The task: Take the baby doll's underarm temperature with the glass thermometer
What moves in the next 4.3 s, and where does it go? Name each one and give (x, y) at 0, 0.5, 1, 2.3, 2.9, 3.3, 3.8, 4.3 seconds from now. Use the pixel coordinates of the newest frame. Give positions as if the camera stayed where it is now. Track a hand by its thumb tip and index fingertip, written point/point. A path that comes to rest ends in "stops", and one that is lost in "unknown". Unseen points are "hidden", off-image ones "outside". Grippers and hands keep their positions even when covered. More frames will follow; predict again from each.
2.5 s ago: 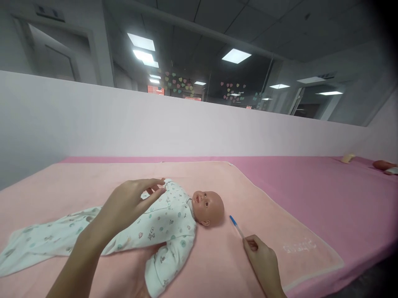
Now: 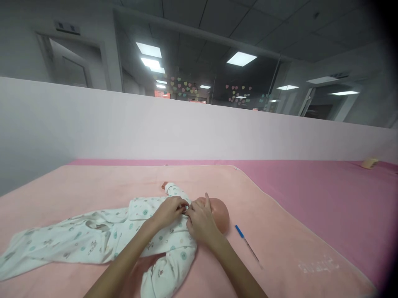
left hand: (183, 207)/(189, 211) (183, 208)/(190, 212) (184, 208)/(189, 204) (186, 205)/(188, 211) (185, 206)/(187, 213) (183, 216)/(185, 219) (186, 209)/(189, 212) (186, 207)/(190, 204)
right hand: (191, 217)/(188, 218) (191, 210)/(188, 212) (190, 210)/(187, 211) (191, 212)/(186, 212) (190, 210)/(187, 210) (192, 211)/(190, 214) (191, 214)/(187, 214) (191, 210)/(187, 212)

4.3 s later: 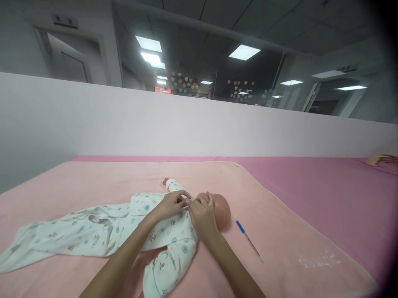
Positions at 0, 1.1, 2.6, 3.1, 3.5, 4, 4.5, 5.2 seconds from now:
left hand: (187, 202)/(191, 200) (185, 208)/(188, 211) (186, 204)/(188, 205) (169, 212)/(173, 209) (165, 207)/(168, 208) (170, 206)/(171, 212) (168, 204)/(169, 209) (169, 206)/(163, 212)
right hand: (192, 206)/(188, 208) (191, 208)/(185, 207) (192, 209)/(191, 215) (186, 213)/(184, 215) (176, 211)/(177, 213) (176, 212)/(174, 216) (173, 205)/(172, 209) (173, 205)/(171, 206)

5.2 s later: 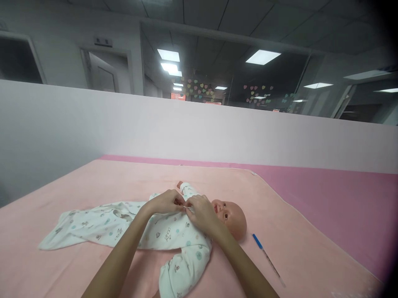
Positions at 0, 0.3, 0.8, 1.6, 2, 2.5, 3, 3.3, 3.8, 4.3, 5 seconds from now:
left hand: (185, 208)/(180, 213) (184, 206)/(180, 212) (181, 205)/(180, 212) (181, 210)/(184, 206) (167, 216)/(171, 213) (169, 209)/(171, 210) (165, 208)/(169, 213) (164, 207)/(165, 213) (168, 207)/(169, 210) (167, 207)/(170, 210) (165, 214)/(171, 209)
right hand: (189, 208)/(187, 208) (187, 207)/(186, 207) (187, 208)/(187, 211) (188, 214)/(188, 220) (175, 215)/(174, 211) (170, 217)/(173, 218) (173, 215)/(165, 215) (174, 211)/(166, 213) (173, 210)/(169, 211) stops

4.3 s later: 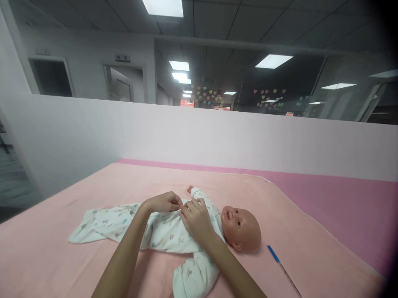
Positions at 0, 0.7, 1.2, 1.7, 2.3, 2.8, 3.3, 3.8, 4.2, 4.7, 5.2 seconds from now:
glass thermometer with blue cap: (285, 272) (285, 272) (285, 272) (285, 272) (285, 272) (285, 272) (285, 272) (285, 272) (285, 272) (296, 280) (282, 220)
left hand: (180, 209)/(182, 212) (178, 215)/(183, 212) (179, 212)/(185, 209) (179, 213)/(182, 215) (179, 209)/(178, 214) (182, 208)/(176, 213) (175, 218)/(178, 213) (166, 214)/(164, 210) (204, 211)/(208, 210) (228, 246)/(226, 246) (212, 214)/(215, 200)
right hand: (183, 211)/(183, 213) (183, 213)/(184, 215) (185, 212)/(185, 216) (185, 214)/(185, 222) (183, 215)/(184, 219) (184, 215)/(186, 226) (183, 217)/(184, 221) (184, 218)/(184, 220) (273, 246)/(269, 242) (304, 287)/(299, 292) (297, 235)/(289, 233)

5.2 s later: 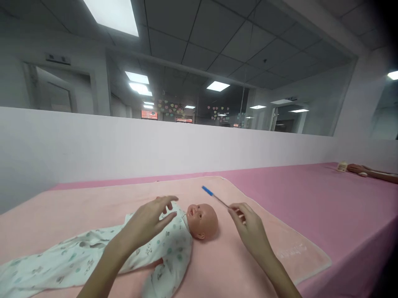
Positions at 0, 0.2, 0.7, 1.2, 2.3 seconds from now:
glass thermometer with blue cap: (220, 200) (181, 185) (173, 181) (179, 180) (198, 172)
left hand: (175, 213)/(177, 202) (156, 198)/(155, 177) (153, 193)/(156, 189) (162, 192)/(163, 191) (151, 188)/(153, 179)
right hand: (233, 210)/(230, 211) (200, 190)/(196, 194) (188, 184)/(184, 184) (196, 181)/(194, 178) (213, 173)/(210, 175)

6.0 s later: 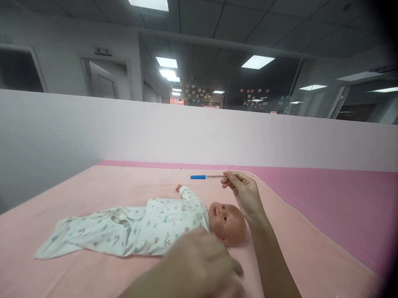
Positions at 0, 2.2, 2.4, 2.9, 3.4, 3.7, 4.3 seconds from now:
glass thermometer with blue cap: (211, 177) hidden (253, 282) (253, 281) (255, 287) (257, 291) (257, 291)
left hand: (236, 294)/(242, 294) (190, 208)/(189, 211) (189, 210)/(189, 212) (187, 216)/(183, 223) (185, 216)/(187, 215) (200, 214)/(198, 216) (200, 210)/(200, 217)

